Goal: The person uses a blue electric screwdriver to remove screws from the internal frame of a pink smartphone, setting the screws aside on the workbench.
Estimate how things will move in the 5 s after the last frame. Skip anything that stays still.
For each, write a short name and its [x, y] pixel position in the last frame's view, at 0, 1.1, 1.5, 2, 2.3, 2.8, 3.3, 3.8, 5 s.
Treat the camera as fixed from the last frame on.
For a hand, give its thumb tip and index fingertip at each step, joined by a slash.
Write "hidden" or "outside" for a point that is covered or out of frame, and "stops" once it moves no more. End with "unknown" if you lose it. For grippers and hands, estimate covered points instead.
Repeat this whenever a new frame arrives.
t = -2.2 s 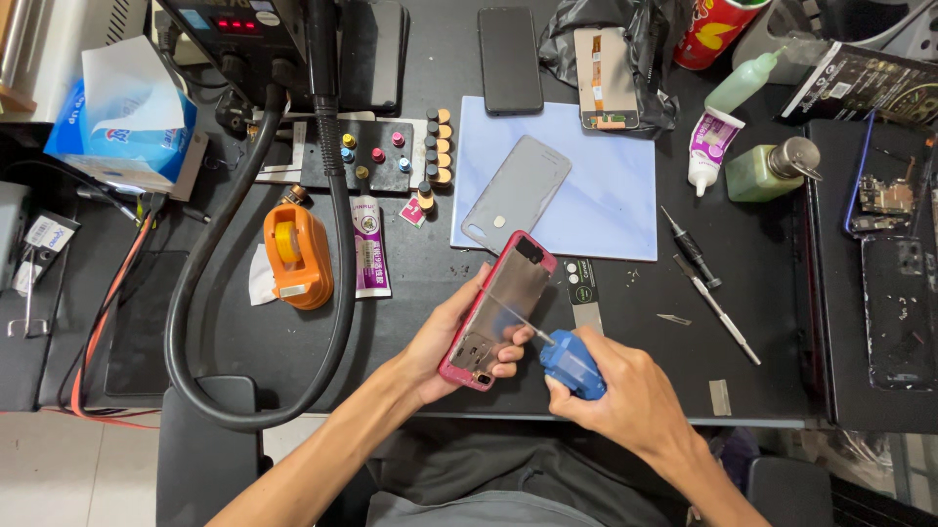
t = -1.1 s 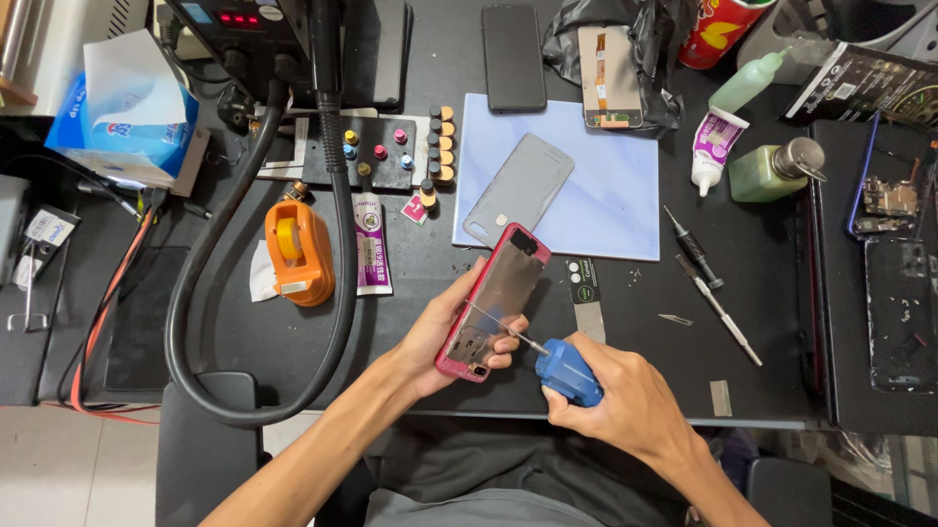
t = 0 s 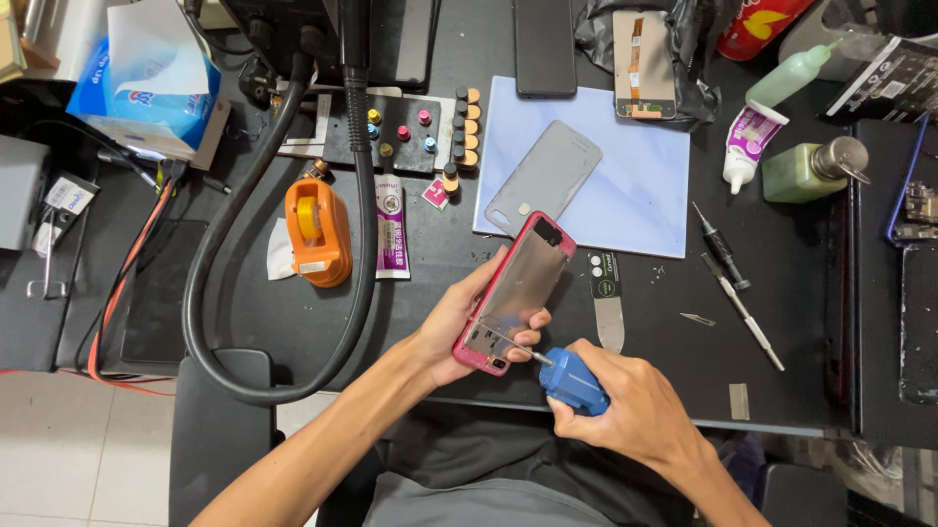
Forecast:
pink smartphone frame: [514, 293] [508, 284] [504, 275] [555, 331] [554, 360] [537, 377] [535, 381] [539, 391] [560, 381]
blue electric screwdriver: [575, 382] [586, 374] [591, 368] [616, 375] [616, 386] [593, 393] [589, 393] [596, 400] [615, 393]
left hand: [500, 247]/[548, 287] [497, 241]/[536, 273] [486, 235]/[531, 259] [568, 328]/[598, 300] [555, 304]/[565, 261] [520, 279]/[521, 275] [506, 264]/[506, 263] [507, 261]/[506, 258] [517, 281]/[525, 262]
right hand: [557, 408]/[572, 368] [570, 399]/[580, 350] [573, 391]/[579, 352] [642, 342]/[574, 349] [630, 351]/[570, 363] [576, 383]/[547, 382] [571, 385]/[549, 384] [581, 394]/[553, 393] [607, 386]/[572, 387]

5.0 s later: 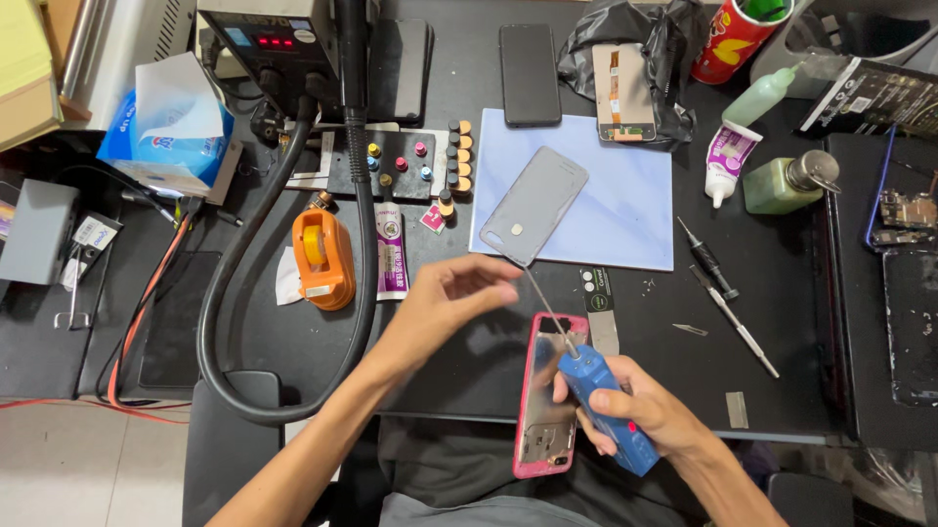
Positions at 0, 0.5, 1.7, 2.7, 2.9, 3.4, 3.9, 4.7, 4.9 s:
pink smartphone frame: [551, 395] [543, 405] [555, 349] [495, 289] [496, 290] [491, 290] [491, 289] [467, 272] [455, 270]
blue electric screwdriver: [605, 405] [598, 412] [614, 379] [578, 372] [576, 372] [564, 385] [562, 391] [550, 407] [545, 416]
left hand: [505, 299]/[513, 281] [521, 317]/[531, 310] [528, 307]/[586, 348] [483, 271]/[510, 250] [482, 270]/[507, 251] [473, 266]/[506, 257] [473, 267]/[504, 255] [438, 256]/[479, 246] [421, 261]/[451, 233]
right hand: [595, 397]/[565, 401] [583, 408]/[556, 408] [614, 351]/[576, 358] [555, 387]/[570, 348] [555, 390]/[571, 351] [545, 406]/[563, 368] [545, 410]/[563, 374] [532, 428]/[548, 386] [526, 435]/[543, 394]

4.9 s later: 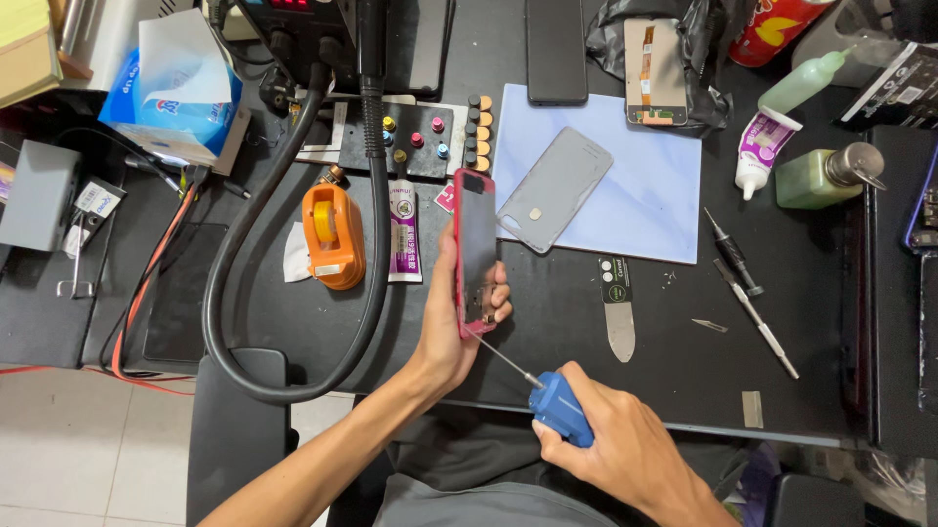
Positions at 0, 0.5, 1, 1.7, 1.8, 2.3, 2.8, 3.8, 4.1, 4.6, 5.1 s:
pink smartphone frame: [476, 253] [473, 262] [512, 274] [499, 250] [493, 245] [492, 247] [495, 248] [503, 253] [505, 254] [488, 247] [481, 237]
blue electric screwdriver: [561, 408] [560, 406] [596, 367] [593, 379] [591, 382] [583, 385] [583, 385] [577, 387] [575, 390] [581, 393] [616, 372]
left hand: [442, 242]/[472, 214] [439, 253]/[471, 222] [460, 246]/[545, 273] [437, 219]/[537, 231] [436, 218]/[534, 227] [460, 227]/[529, 239] [463, 230]/[530, 241] [475, 237]/[541, 246] [476, 235]/[541, 249] [455, 227]/[532, 231] [446, 219]/[523, 222]
right hand: [541, 427]/[560, 386] [538, 426]/[555, 380] [573, 378]/[584, 351] [570, 402]/[574, 351] [568, 405]/[574, 360] [564, 407]/[573, 365] [563, 407]/[571, 361] [557, 409]/[565, 369] [556, 413]/[566, 373] [562, 416]/[567, 368] [595, 393]/[605, 347]

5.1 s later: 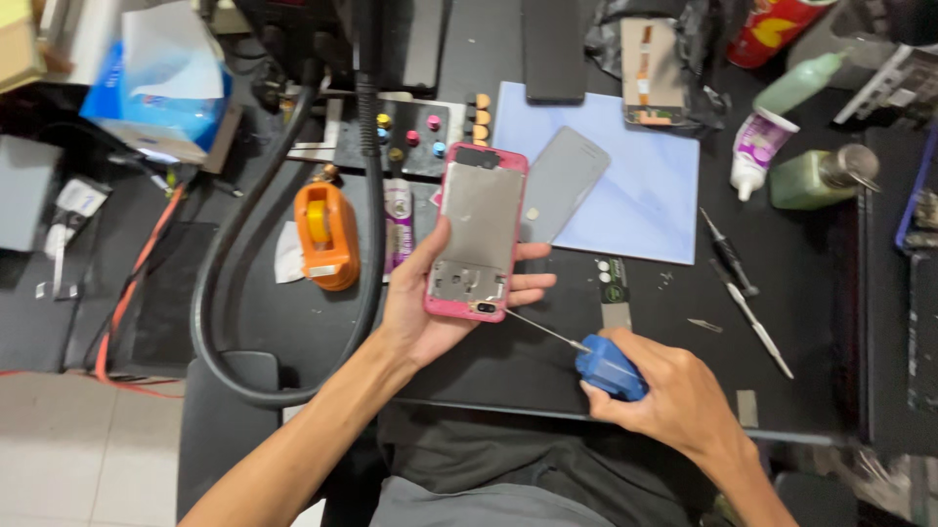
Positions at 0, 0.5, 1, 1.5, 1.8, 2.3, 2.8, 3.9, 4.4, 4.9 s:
pink smartphone frame: [476, 233] [478, 235] [483, 238] [506, 260] [507, 261] [495, 249] [528, 276] [547, 370] [557, 368] [560, 387]
blue electric screwdriver: [611, 367] [608, 373] [607, 374] [600, 383] [596, 385] [609, 383] [620, 373] [600, 394] [609, 388] [617, 400]
left hand: [441, 215]/[519, 217] [437, 216]/[518, 220] [445, 216]/[524, 224] [474, 234]/[542, 252] [474, 234]/[544, 254] [459, 224]/[535, 244] [510, 268]/[538, 251] [516, 277]/[516, 279] [506, 273]/[507, 272] [508, 282]/[507, 278]
right hand: [590, 388]/[600, 343] [589, 397]/[594, 344] [589, 397]/[594, 353] [585, 408]/[588, 356] [582, 409]/[583, 357] [588, 409]/[587, 358] [604, 385]/[587, 348] [582, 380]/[545, 370] [591, 389]/[556, 366] [609, 403]/[568, 387]

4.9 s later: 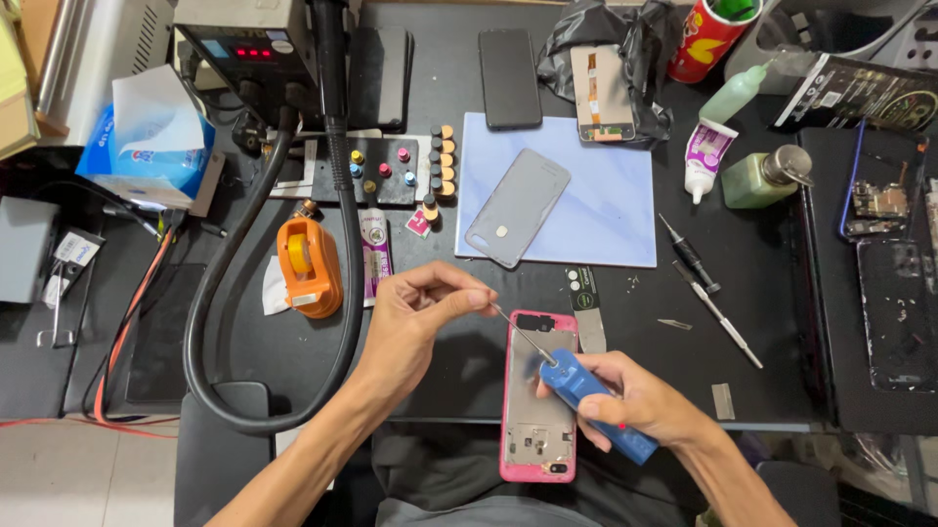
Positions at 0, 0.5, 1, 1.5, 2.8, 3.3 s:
pink smartphone frame: [539, 397] [551, 387] [563, 359] [561, 367] [533, 379] [531, 370]
blue electric screwdriver: [594, 404] [605, 394] [618, 375] [616, 382] [633, 372] [630, 369]
left hand: [478, 299]/[478, 295] [454, 268]/[453, 265] [457, 273]/[466, 262] [479, 280]/[473, 278] [520, 342]/[538, 318] [514, 334]/[530, 309]
right hand: [584, 408]/[549, 396] [590, 399]/[559, 387] [611, 368]/[574, 360] [605, 380]/[568, 369] [657, 360]/[593, 348] [647, 356]/[586, 344]

